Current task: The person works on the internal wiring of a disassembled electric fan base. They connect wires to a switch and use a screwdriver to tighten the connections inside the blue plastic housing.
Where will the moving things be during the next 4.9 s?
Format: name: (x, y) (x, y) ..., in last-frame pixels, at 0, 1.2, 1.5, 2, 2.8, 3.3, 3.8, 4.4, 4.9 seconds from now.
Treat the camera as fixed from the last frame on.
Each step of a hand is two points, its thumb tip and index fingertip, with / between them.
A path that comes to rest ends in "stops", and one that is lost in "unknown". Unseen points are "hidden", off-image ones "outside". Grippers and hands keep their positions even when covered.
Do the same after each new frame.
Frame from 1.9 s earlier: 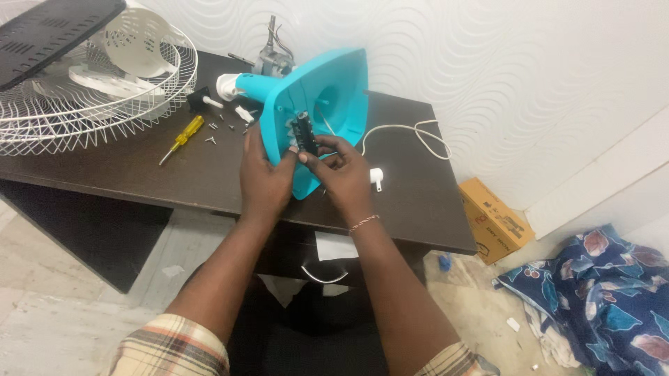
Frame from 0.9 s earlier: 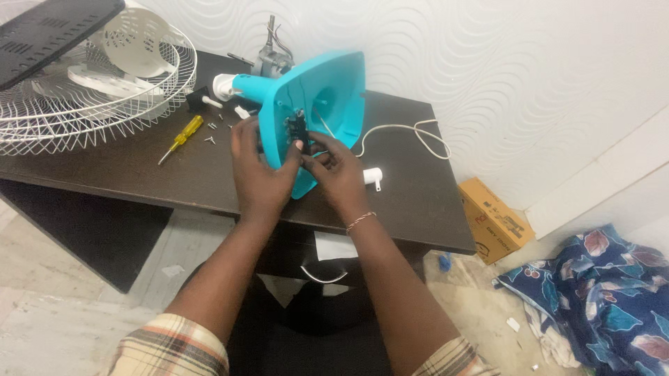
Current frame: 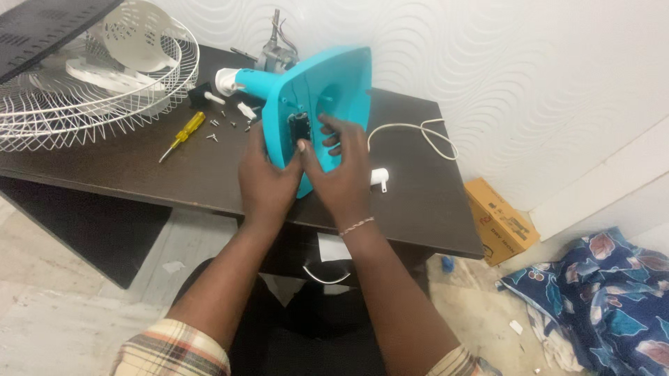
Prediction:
blue plastic fan base: (317, 109) (313, 102) (311, 96) (312, 96) (314, 103) (315, 107) stops
right hand: (300, 145)/(321, 115) (306, 120)/(309, 112) (302, 118)/(301, 112) (304, 117)/(307, 107) (305, 118)/(309, 106) (301, 129)/(305, 111) (304, 134)/(309, 111) (301, 166)/(319, 139) (307, 168)/(311, 132)

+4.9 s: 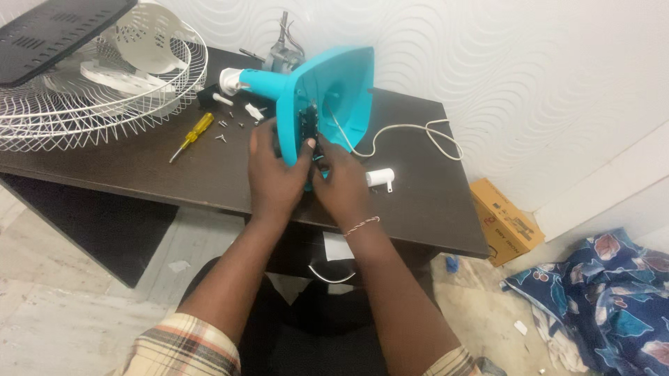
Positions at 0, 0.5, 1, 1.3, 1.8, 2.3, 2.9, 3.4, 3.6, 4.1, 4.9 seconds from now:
right hand: (313, 165)/(317, 130) (315, 164)/(321, 128) (316, 169)/(321, 155) (316, 165)/(320, 144) (313, 166)/(324, 142) (309, 164)/(319, 136) (317, 159)/(327, 128) (306, 155)/(320, 107) (312, 156)/(326, 105) (314, 155)/(321, 112) (307, 120)/(310, 99)

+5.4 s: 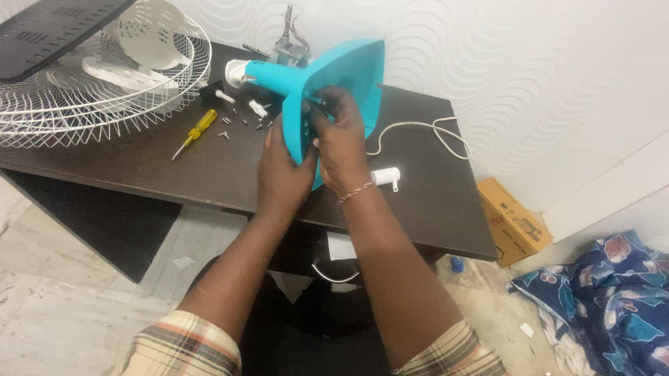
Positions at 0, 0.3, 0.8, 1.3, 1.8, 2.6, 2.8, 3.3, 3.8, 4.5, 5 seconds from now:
left hand: (317, 141)/(287, 107) (317, 143)/(289, 110) (310, 138)/(282, 106) (302, 131)/(284, 99) (298, 127)/(284, 108) (303, 130)/(293, 107) (303, 128)/(291, 104) (303, 129)/(291, 106) (301, 129)/(289, 110) (298, 128)/(286, 109) (309, 134)/(287, 109)

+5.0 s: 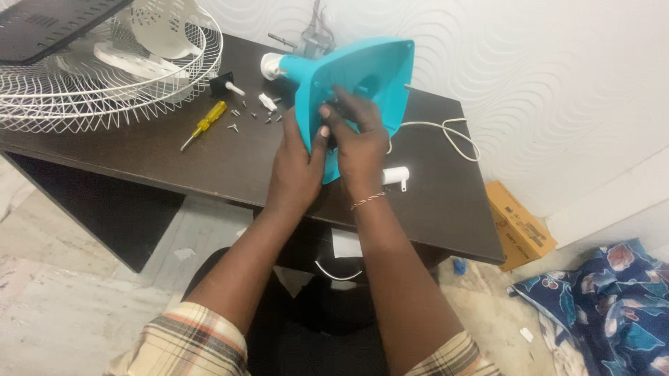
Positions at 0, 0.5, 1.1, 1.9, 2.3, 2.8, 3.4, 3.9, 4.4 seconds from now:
left hand: (325, 130)/(303, 103) (326, 134)/(300, 110) (330, 133)/(306, 117) (329, 129)/(305, 121) (328, 128)/(308, 128) stops
right hand: (323, 112)/(336, 88) (331, 130)/(347, 97) (320, 153)/(340, 131) (325, 152)/(341, 126) (330, 151)/(344, 122) (328, 149)/(339, 127) (330, 151)/(339, 124) (326, 142)/(346, 96) (326, 148)/(339, 99)

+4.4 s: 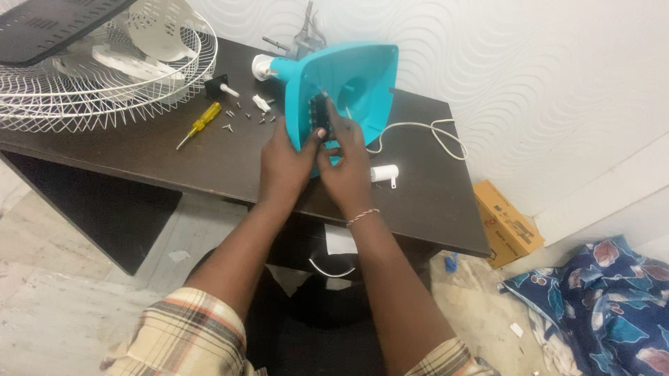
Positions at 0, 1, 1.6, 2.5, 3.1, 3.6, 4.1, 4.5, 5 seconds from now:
blue plastic fan base: (340, 100) (347, 90) (348, 89) (348, 90) (335, 89) stops
black switch block: (321, 115) (331, 109) (332, 107) (331, 106) (318, 107) stops
small metal screw: (230, 127) (230, 127) hidden hidden hidden hidden (325, 137) stops
left hand: (323, 131)/(303, 127) (330, 133)/(289, 105) (336, 124)/(291, 104) (334, 125)/(299, 109) (320, 125)/(293, 108) (319, 124)/(302, 121) stops
right hand: (318, 145)/(329, 98) (246, 117)/(237, 107) (240, 124)/(242, 129) (231, 132)/(231, 124) (333, 136)/(338, 129) (329, 145)/(329, 142) (328, 139)/(327, 137) (328, 140)/(335, 131) (330, 140)/(337, 131)

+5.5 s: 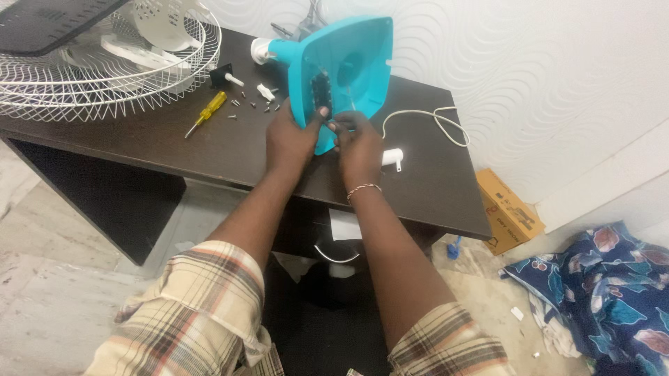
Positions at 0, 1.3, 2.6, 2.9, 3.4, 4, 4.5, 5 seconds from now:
yellow screwdriver: (207, 113) (207, 113) (207, 113) (209, 113) hidden hidden (377, 138) (360, 140)
left hand: (325, 110)/(309, 103) (327, 122)/(306, 106) (333, 122)/(313, 109) (332, 122)/(307, 108) (331, 121)/(305, 109) (314, 108)/(305, 97) (325, 122)/(302, 106) (321, 124)/(300, 107)
right hand: (334, 125)/(336, 118) (331, 126)/(340, 119) (226, 130)/(206, 118) (223, 128)/(204, 118) (218, 126)/(214, 124) (251, 89)/(242, 60) (361, 133)/(377, 119) (364, 145)/(369, 137)

